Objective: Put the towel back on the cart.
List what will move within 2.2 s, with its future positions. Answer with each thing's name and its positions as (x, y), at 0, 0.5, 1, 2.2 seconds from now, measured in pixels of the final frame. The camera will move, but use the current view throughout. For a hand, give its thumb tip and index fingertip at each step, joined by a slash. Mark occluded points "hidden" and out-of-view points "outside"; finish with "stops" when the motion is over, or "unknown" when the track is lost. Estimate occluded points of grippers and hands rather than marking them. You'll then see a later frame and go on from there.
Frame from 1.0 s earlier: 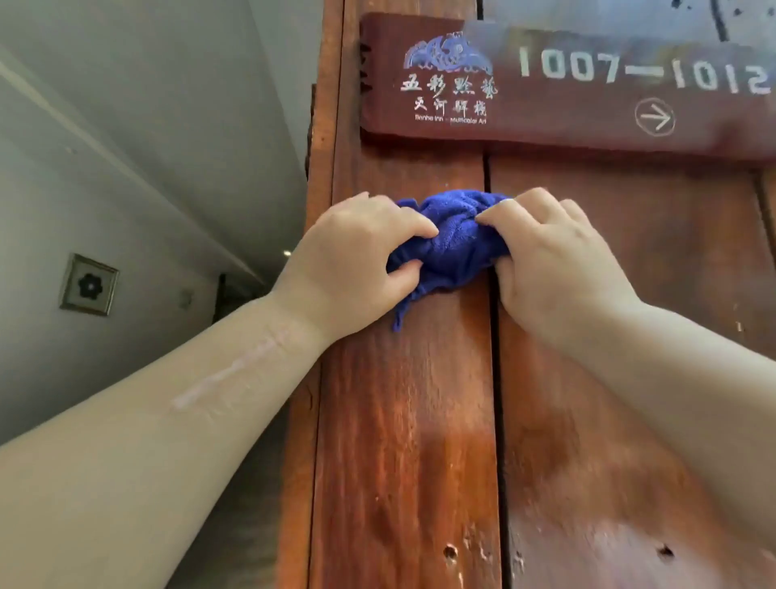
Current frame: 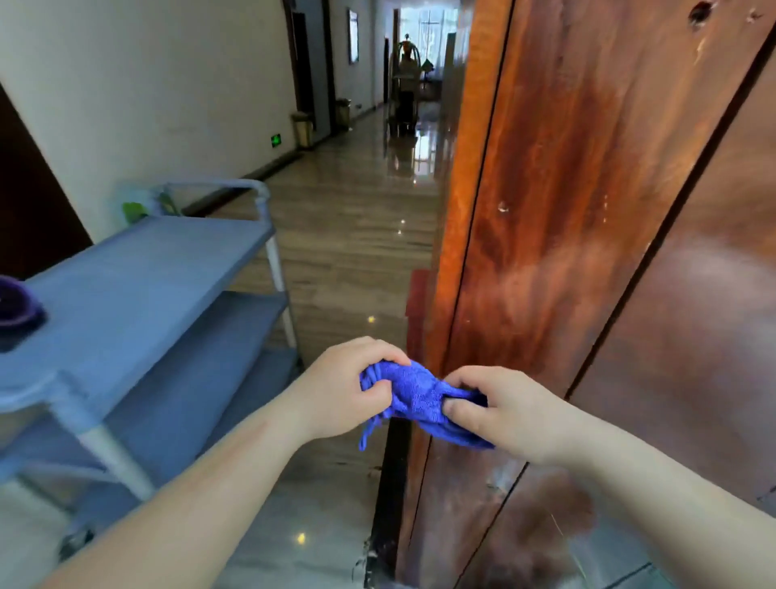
blue towel: (418, 398) (250, 351) (131, 296) (110, 311)
left hand: (384, 387)/(412, 370) (213, 354)/(236, 336) (93, 305)/(111, 287) (98, 322)/(95, 317)
right hand: (446, 403)/(439, 402) (282, 338)/(280, 342) (157, 277)/(161, 281) (128, 296)/(120, 300)

